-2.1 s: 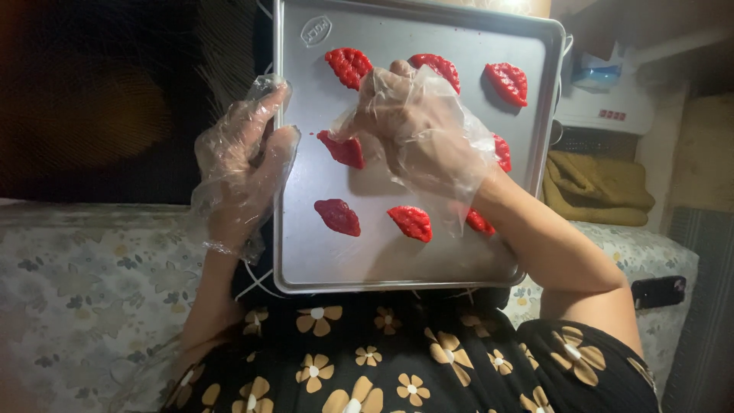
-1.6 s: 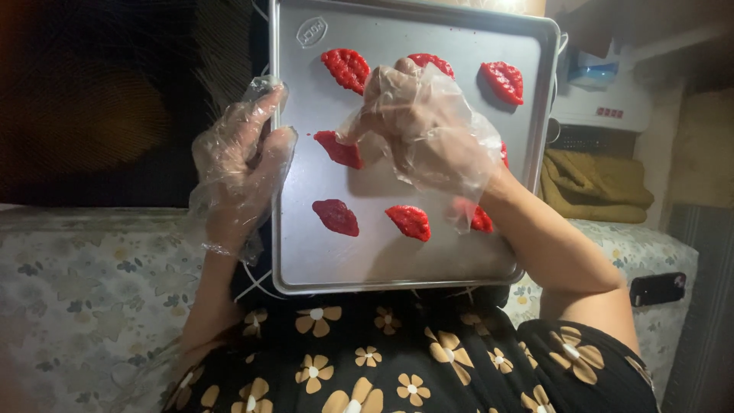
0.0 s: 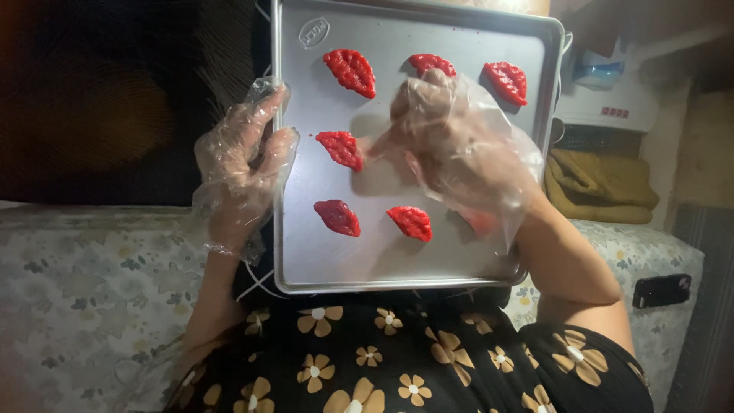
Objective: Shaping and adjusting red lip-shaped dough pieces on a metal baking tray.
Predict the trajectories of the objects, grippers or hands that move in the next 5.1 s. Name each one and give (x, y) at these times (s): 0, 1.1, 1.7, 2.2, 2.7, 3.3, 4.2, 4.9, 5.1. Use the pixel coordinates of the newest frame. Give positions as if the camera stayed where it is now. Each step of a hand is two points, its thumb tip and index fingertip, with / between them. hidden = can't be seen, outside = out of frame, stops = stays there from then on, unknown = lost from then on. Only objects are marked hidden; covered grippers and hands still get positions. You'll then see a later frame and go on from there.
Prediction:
right hand: (393, 142)/(370, 151) (323, 130)/(328, 132) (317, 135)/(343, 129) (326, 135)/(346, 131) (326, 128)/(351, 116) (364, 161)/(376, 152) (367, 158)/(380, 163) (370, 135)/(326, 144) (361, 150)/(345, 159)

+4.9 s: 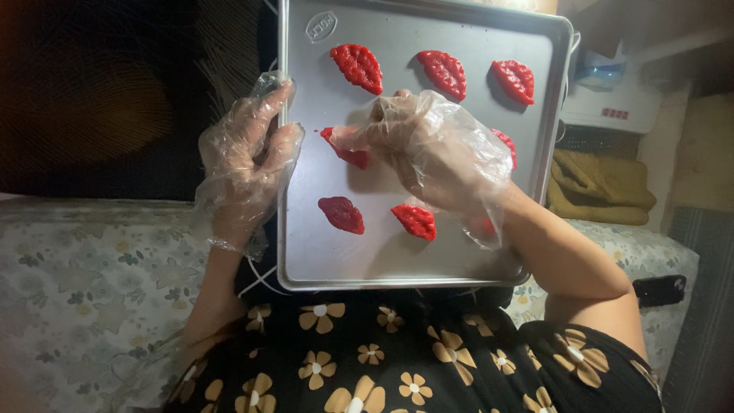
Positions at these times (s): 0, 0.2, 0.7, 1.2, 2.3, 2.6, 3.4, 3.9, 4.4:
right hand: (378, 131)/(333, 140) (368, 146)/(352, 155) (346, 148)/(415, 169) (392, 161)/(356, 162) (369, 152)/(380, 156) (360, 172)/(381, 182) (356, 114)/(347, 98) (326, 131)/(358, 119) (326, 148)/(338, 129)

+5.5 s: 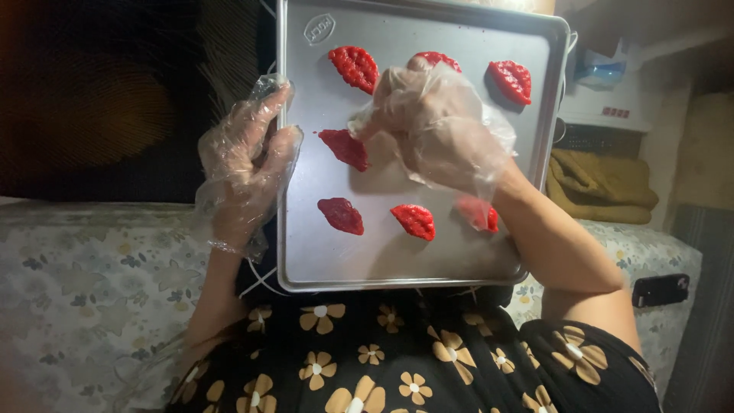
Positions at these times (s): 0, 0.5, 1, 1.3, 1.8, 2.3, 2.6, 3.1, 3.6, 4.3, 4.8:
right hand: (393, 120)/(358, 142) (371, 124)/(388, 136) (367, 142)/(360, 163) (364, 145)/(346, 164) (369, 138)/(363, 144) (396, 155)/(390, 145) (392, 170)/(365, 151) (402, 174)/(359, 162) (404, 165)/(360, 176) (399, 159)/(368, 167) (451, 245)/(386, 210)

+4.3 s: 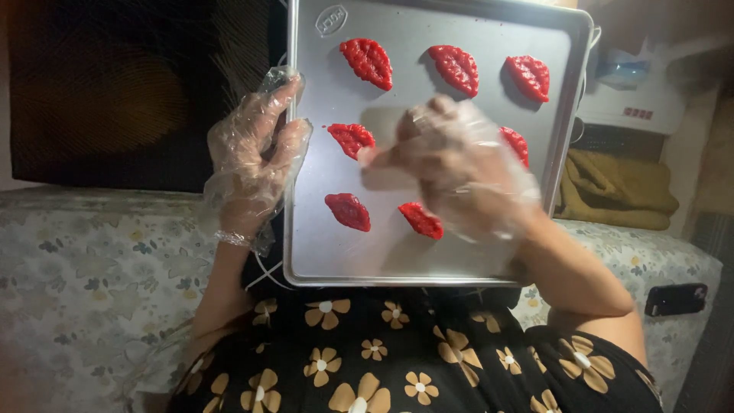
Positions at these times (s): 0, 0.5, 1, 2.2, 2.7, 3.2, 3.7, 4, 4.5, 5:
left hand: (295, 120)/(300, 85) (296, 130)/(293, 90) (289, 128)/(291, 90) (283, 130)/(292, 92) (289, 128)/(292, 92) (283, 138)/(296, 93) (290, 129)/(294, 91) stops
right hand: (408, 153)/(377, 161) (459, 243)/(394, 205) (377, 236)/(333, 206) (388, 236)/(345, 213) (397, 245)/(362, 222) (393, 246)/(353, 216) (408, 231)/(364, 221) (397, 228)/(356, 215) (412, 208)/(348, 202) (410, 204)/(353, 200)

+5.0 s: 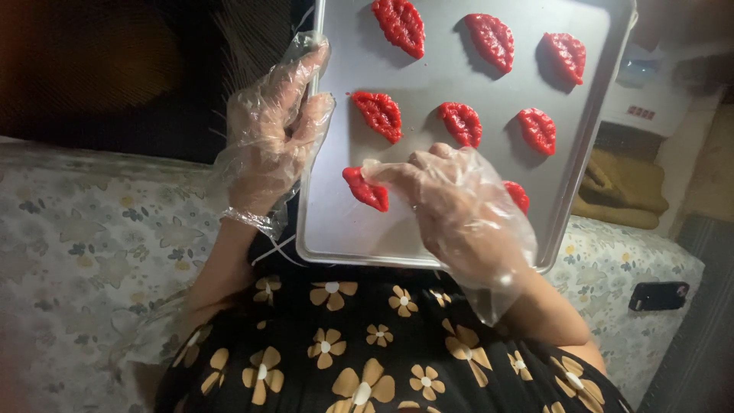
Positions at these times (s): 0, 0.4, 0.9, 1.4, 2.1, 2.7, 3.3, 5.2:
left hand: (311, 94)/(325, 52) (311, 93)/(322, 49) (316, 93)/(323, 48) (315, 94)/(323, 49) (316, 93)/(324, 50) (316, 86)/(326, 48) (333, 98)/(333, 49) (323, 88)/(329, 47)
right hand: (434, 185)/(375, 176) (420, 186)/(364, 182) (412, 186)/(368, 186) (419, 209)/(366, 193) (417, 199)/(384, 201) (555, 150)/(536, 142) (467, 153)/(473, 119) (485, 90)/(471, 89)

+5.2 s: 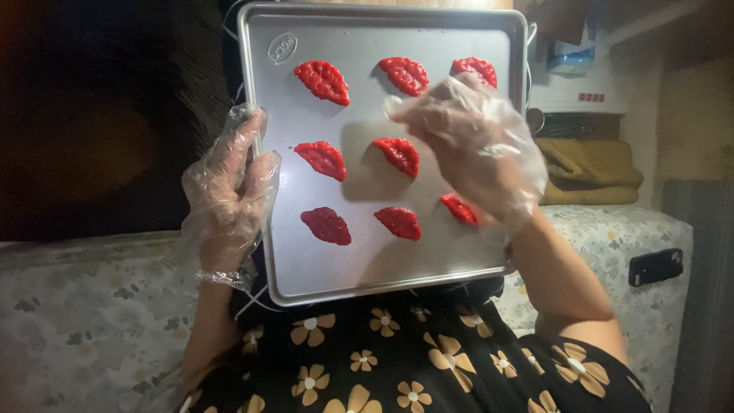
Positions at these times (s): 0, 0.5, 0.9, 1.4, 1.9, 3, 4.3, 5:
right hand: (409, 122)/(400, 123) (435, 136)/(400, 135) (421, 138)/(393, 150) (445, 141)/(396, 147) (453, 136)/(410, 152) (447, 135)/(420, 146) (452, 196)/(415, 207) (460, 205)/(423, 215)

